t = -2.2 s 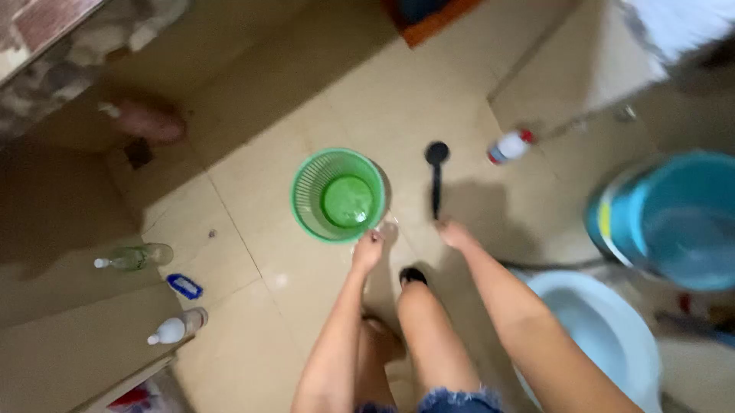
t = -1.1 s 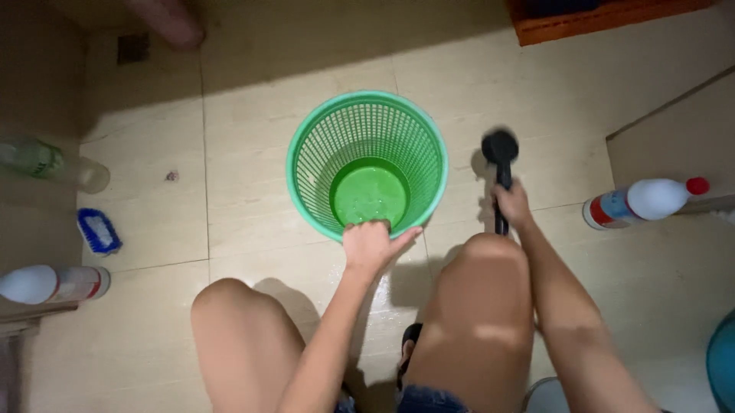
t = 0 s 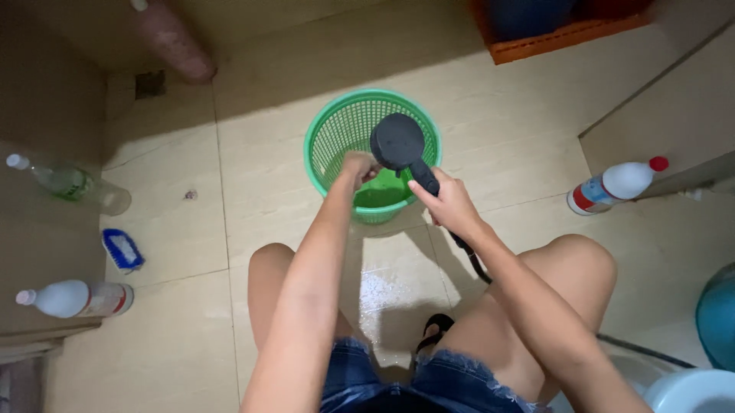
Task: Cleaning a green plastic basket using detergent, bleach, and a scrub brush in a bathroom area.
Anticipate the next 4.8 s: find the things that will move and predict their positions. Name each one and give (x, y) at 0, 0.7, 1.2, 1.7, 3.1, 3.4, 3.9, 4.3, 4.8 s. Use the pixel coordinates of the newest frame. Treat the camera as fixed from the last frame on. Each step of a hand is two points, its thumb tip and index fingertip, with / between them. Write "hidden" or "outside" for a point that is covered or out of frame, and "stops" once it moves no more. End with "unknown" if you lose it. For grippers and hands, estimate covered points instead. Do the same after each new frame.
green plastic basket: (370, 155) (364, 160) (304, 182) (312, 175) (232, 143) (230, 170) (174, 234) (167, 288) (158, 288)
black handheld shower head: (412, 161) (396, 158) (356, 174) (342, 175) (351, 204) (349, 214) (367, 254) (372, 257) (372, 257)
left hand: (379, 160)/(379, 162) (312, 174)/(299, 164) (297, 167)/(293, 162) (273, 178)/(267, 170) (257, 182)/(261, 179) (192, 200)/(179, 186) (139, 298)/(133, 297) (135, 359)/(129, 360) (145, 362)/(132, 363)
right hand: (411, 182)/(418, 182) (401, 180)/(411, 180) (375, 192)/(387, 189) (370, 194)/(384, 188) (371, 223)/(382, 211) (372, 227)/(381, 207) (392, 262)/(396, 248) (363, 228)/(362, 220) (224, 190)/(219, 179)

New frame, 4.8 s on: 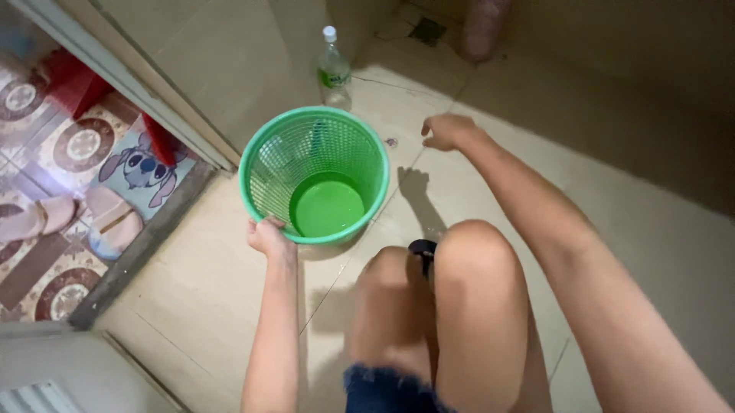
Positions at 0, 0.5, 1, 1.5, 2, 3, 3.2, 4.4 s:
green plastic basket: (315, 176) (321, 182) (324, 205) (328, 210) (322, 202) (335, 222) stops
clear bottle with green label: (334, 73) (334, 73) (334, 73) (334, 73) (322, 75) outside hidden outside
left hand: (270, 221)/(264, 215) (270, 226)/(262, 217) (269, 243)/(260, 226) (268, 245)/(263, 233) (253, 227)/(239, 233) outside unknown
right hand: (426, 146)/(425, 133) (407, 149)/(405, 138) (401, 143)/(400, 145) (338, 41)/(348, 35) (320, 62)/(320, 54) unknown

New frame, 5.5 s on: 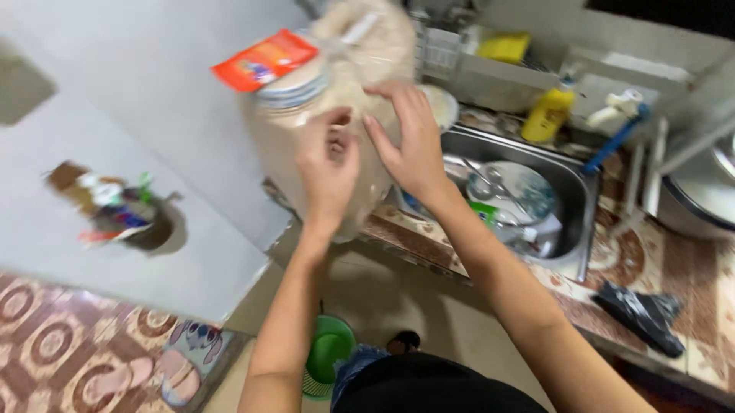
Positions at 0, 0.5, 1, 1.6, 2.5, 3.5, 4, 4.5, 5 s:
green plastic basket: (328, 353) (328, 353) (328, 353) (328, 353) (328, 353) (344, 339) (373, 314) stops
orange Tide detergent sachet: (264, 61) (249, 46) (272, 215) (293, 365) outside (414, 346) (423, 353) (443, 379) outside
left hand: (353, 131)/(347, 112) (236, 189)/(233, 180) (246, 266)/(251, 258) outside/(273, 402) outside (376, 370)/(375, 359) (386, 354)/(392, 345) (441, 404)/(448, 387) outside
right hand: (368, 121)/(373, 92) (240, 98)/(235, 84) unknown

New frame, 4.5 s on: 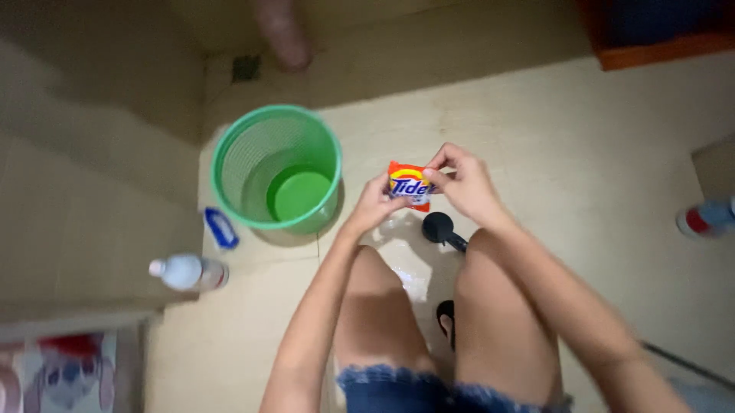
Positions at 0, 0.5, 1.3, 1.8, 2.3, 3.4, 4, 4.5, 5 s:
orange Tide detergent sachet: (410, 186) (537, 193) outside outside outside outside (443, 150) (339, 193) (327, 197)
translucent gray water dipper: hidden hidden outside outside hidden outside (657, 180) (396, 195) (360, 205)
left hand: (410, 198)/(409, 172) (545, 206)/(530, 200) outside outside outside outside (448, 151)/(440, 151) (339, 184)/(345, 179) (325, 194)/(327, 191)
right hand: (427, 167)/(434, 169) (608, 207)/(601, 200) outside outside unknown

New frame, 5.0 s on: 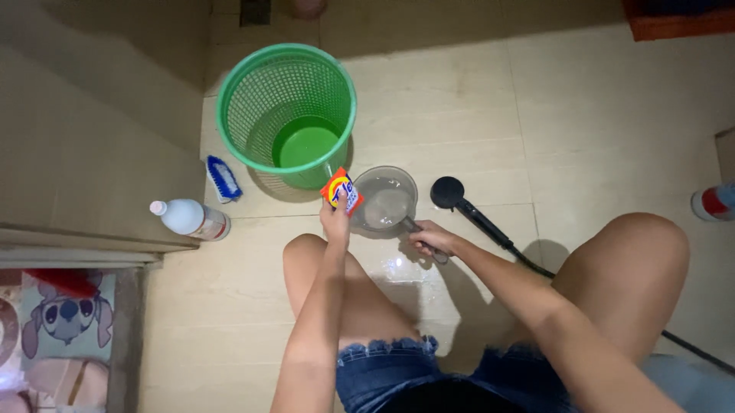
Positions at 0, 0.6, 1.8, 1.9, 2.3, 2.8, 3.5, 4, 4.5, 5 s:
orange Tide detergent sachet: (342, 193) (367, 197) (377, 183) (379, 184) (379, 187) (381, 192) (380, 188) (381, 172) (370, 169) (375, 172)
left hand: (341, 190)/(341, 186) (356, 195)/(365, 198) (372, 170)/(370, 165) (376, 171)/(372, 165) (374, 169)/(370, 163) (370, 171)/(370, 173) (365, 167)/(368, 168) (364, 166)/(360, 164) (359, 164)/(356, 161) (366, 168)/(362, 166)
right hand: (409, 238)/(410, 237) (417, 225)/(424, 226) (382, 164)/(383, 158) (382, 164)/(383, 157) (384, 160)/(379, 156) (383, 164)/(373, 160) (374, 162)/(370, 156) (372, 148)/(375, 146) (370, 150)/(370, 136) (374, 155)/(374, 147)

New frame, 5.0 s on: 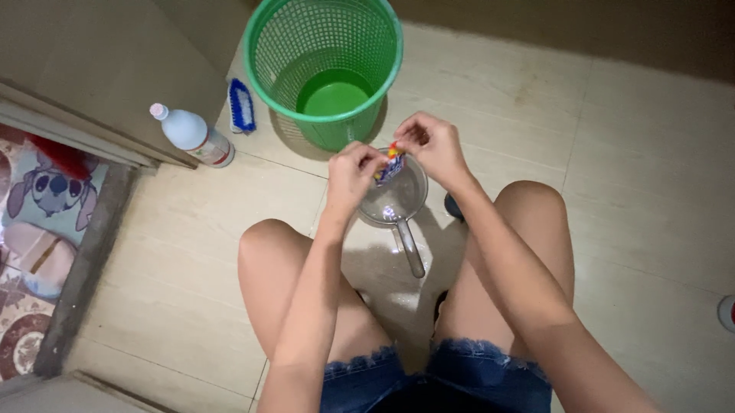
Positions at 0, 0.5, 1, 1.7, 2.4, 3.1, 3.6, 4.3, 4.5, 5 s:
orange Tide detergent sachet: (389, 165) (383, 163) (383, 169) (388, 170) (380, 179) (373, 163) (371, 168) (401, 172) (385, 158) (385, 180)
left hand: (381, 159)/(378, 155) (374, 150)/(373, 148) (380, 152)/(378, 146) (383, 158)/(379, 155) (379, 160)/(379, 166) (341, 141)/(347, 142) (348, 154)/(359, 154) (374, 153)/(383, 154) (387, 171)/(378, 144) (387, 169)/(383, 166)
right hand: (394, 148)/(397, 139) (394, 148)/(395, 141) (393, 147)/(396, 142) (393, 151)/(393, 146) (392, 161)/(385, 152) (394, 153)/(387, 141) (401, 162)/(397, 153) (411, 156)/(412, 153) (399, 164)/(403, 159) (397, 168)/(403, 165)

